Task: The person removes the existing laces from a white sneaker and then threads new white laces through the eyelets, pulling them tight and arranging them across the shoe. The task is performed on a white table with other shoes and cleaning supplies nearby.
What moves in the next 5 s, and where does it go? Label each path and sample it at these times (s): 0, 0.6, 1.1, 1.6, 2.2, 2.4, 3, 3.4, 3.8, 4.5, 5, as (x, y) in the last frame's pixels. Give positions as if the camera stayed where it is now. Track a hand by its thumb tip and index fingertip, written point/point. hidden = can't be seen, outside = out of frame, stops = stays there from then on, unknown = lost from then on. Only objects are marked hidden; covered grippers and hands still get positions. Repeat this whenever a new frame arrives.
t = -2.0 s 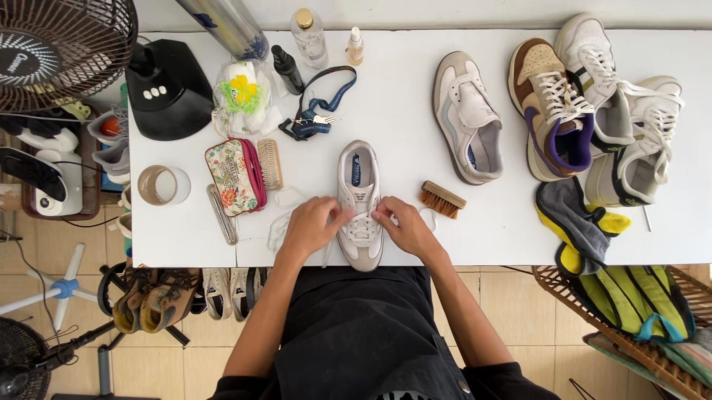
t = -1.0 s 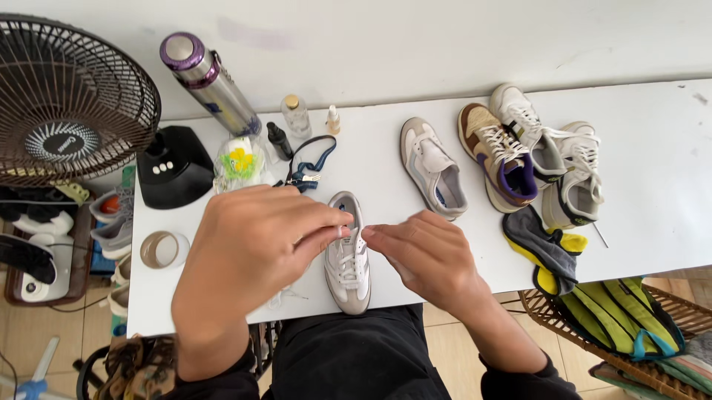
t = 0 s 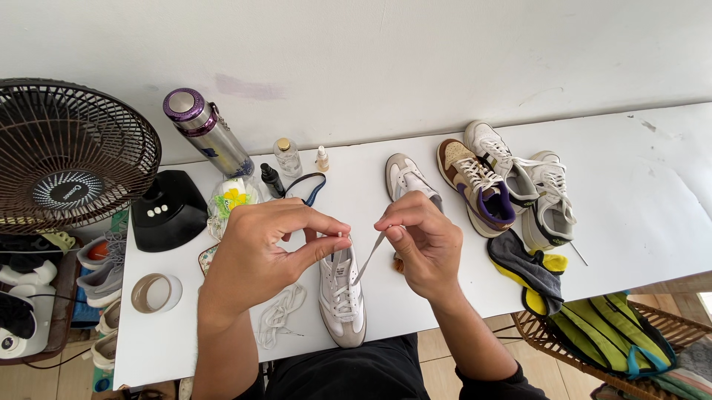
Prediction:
white shoelace: (347, 289) (337, 288) (342, 295) (342, 302) (334, 295) (326, 277) (340, 295) (334, 292) (321, 298) (338, 284) (337, 295)
left hand: (351, 243)/(345, 235) (273, 392)/(283, 379) (339, 287)/(323, 293) (336, 283)/(325, 293) (318, 281)/(317, 299) (296, 333)/(289, 358) (332, 283)/(325, 291) (327, 300)/(313, 282) (322, 310)/(317, 294) (311, 289)/(311, 292) (346, 286)/(346, 276)
right hand: (390, 228)/(380, 227) (396, 233)/(389, 233) (351, 277)/(349, 281) (345, 282)/(344, 283) (340, 297)/(343, 288) (344, 291)/(349, 287) (337, 258)/(337, 261) (331, 271)/(338, 273) (323, 300)/(327, 292) (375, 272)/(373, 271) (345, 286)/(336, 279)

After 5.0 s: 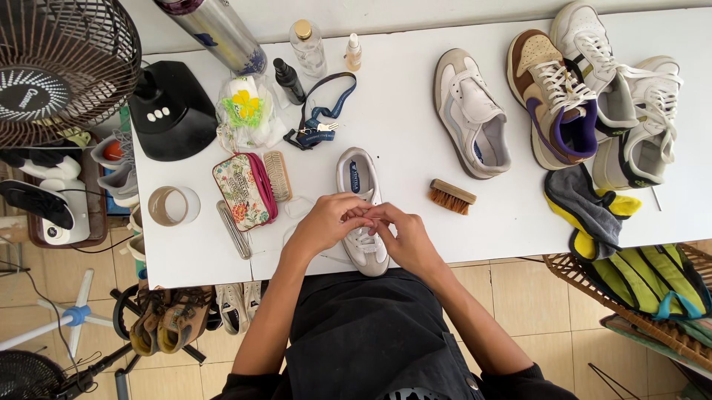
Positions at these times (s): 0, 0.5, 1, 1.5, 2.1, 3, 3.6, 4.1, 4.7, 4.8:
left hand: (374, 223)/(375, 212) (364, 211)/(360, 214) (372, 208)/(367, 209) (374, 213)/(370, 212) (366, 215)/(375, 194) (373, 195)/(359, 204) (352, 187)/(346, 186) (351, 221)/(343, 216) (319, 222)/(315, 233) (303, 235)/(301, 256)
right hand: (374, 225)/(365, 217) (376, 186)/(375, 201) (380, 213)/(384, 206) (381, 210)/(382, 206) (374, 214)/(380, 209) (377, 212)/(381, 215) (381, 214)/(385, 209) (376, 215)/(384, 215) (412, 225)/(409, 220) (408, 241)/(403, 238)

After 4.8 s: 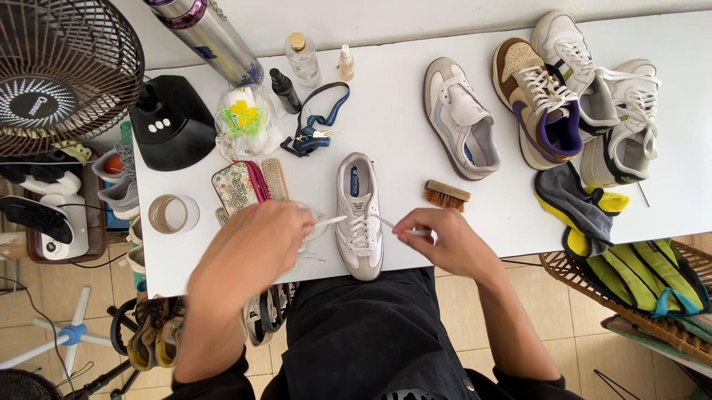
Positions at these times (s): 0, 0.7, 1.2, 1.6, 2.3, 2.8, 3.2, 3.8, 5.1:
white shoelace: (358, 226) (368, 250) (367, 250) (366, 251) (362, 239) (359, 237) (357, 237) (357, 232) (352, 225)
left hand: (298, 231)/(297, 252) (363, 201)/(359, 188) (364, 189)/(365, 187) (364, 190)/(362, 193) (284, 316)/(300, 317) (359, 217)/(344, 223) (351, 222)/(341, 224) (351, 220)/(338, 222) (317, 257)/(311, 264)
right hand: (401, 236)/(396, 233) (392, 182)/(407, 155) (392, 178)/(398, 170) (390, 185)/(398, 177) (403, 197)/(423, 197) (368, 211)/(362, 210) (365, 210)/(356, 208) (354, 210)/(354, 207) (376, 225)/(369, 209)

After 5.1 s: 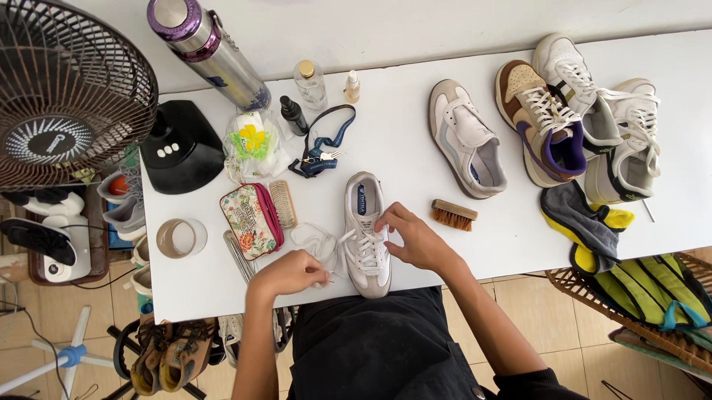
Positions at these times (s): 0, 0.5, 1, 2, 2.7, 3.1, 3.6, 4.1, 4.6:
left hand: (328, 280)/(322, 286) (359, 230)/(350, 228) (354, 229)/(349, 234) (360, 241)/(366, 225) (375, 246)/(378, 222) (387, 236)/(387, 226) (383, 223)/(379, 224) (372, 224)/(369, 226) (375, 227)/(368, 211)
right hand: (387, 247)/(379, 232) (381, 235)/(378, 229) (362, 215)/(371, 225) (376, 240)/(372, 238) (374, 235)/(368, 230) (386, 234)/(387, 227) (390, 219)/(393, 212) (390, 205)/(383, 218) (396, 218)/(391, 223)

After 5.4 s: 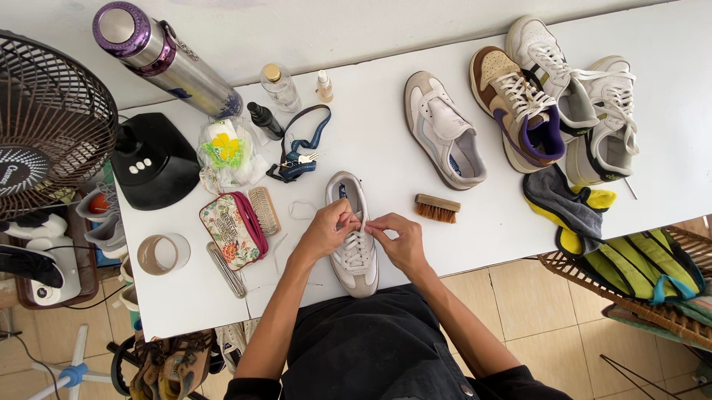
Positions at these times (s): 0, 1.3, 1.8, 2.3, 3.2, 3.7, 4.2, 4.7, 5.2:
white shoelace: (355, 243) (350, 243) (350, 249) (348, 243) (348, 254) (352, 266) (350, 263) (348, 260) (345, 241)
left hand: (363, 226)/(343, 226) (327, 236)/(320, 237) (347, 259)/(333, 234) (281, 271)/(283, 289) (336, 224)/(337, 223) (362, 250)/(360, 249) (363, 233)/(363, 217) (355, 240)/(351, 240) (272, 237)/(268, 239)
right hand: (366, 228)/(367, 225) (381, 227)/(390, 230) (356, 244)/(366, 226) (382, 243)/(376, 242) (371, 215)/(371, 212) (367, 217)/(370, 202) (364, 222)/(359, 216) (353, 249)/(350, 245) (409, 229)/(407, 235)

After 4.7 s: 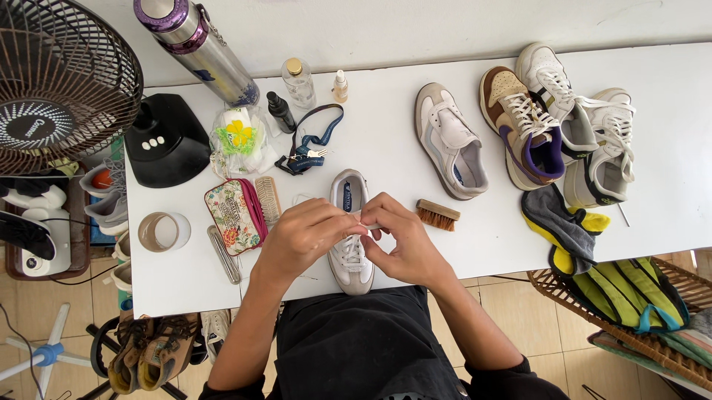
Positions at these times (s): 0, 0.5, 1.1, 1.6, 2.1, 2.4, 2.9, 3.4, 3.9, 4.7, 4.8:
left hand: (364, 224)/(361, 224) (279, 221)/(275, 222) (343, 232)/(343, 224) (331, 226)/(328, 228) (318, 227)/(323, 222) (352, 232)/(352, 220) (353, 230)/(354, 229) (349, 231)/(352, 228) (348, 232)/(345, 222) (325, 210)/(318, 213) (325, 214)/(315, 205)
right hand: (358, 236)/(356, 231) (413, 226)/(410, 233) (358, 232)/(366, 229) (373, 229)/(376, 229) (377, 208)/(375, 220) (337, 246)/(344, 216) (358, 218)/(352, 214) (354, 232)/(349, 226) (354, 232)/(352, 227) (372, 234)/(374, 235) (367, 247)/(372, 233)

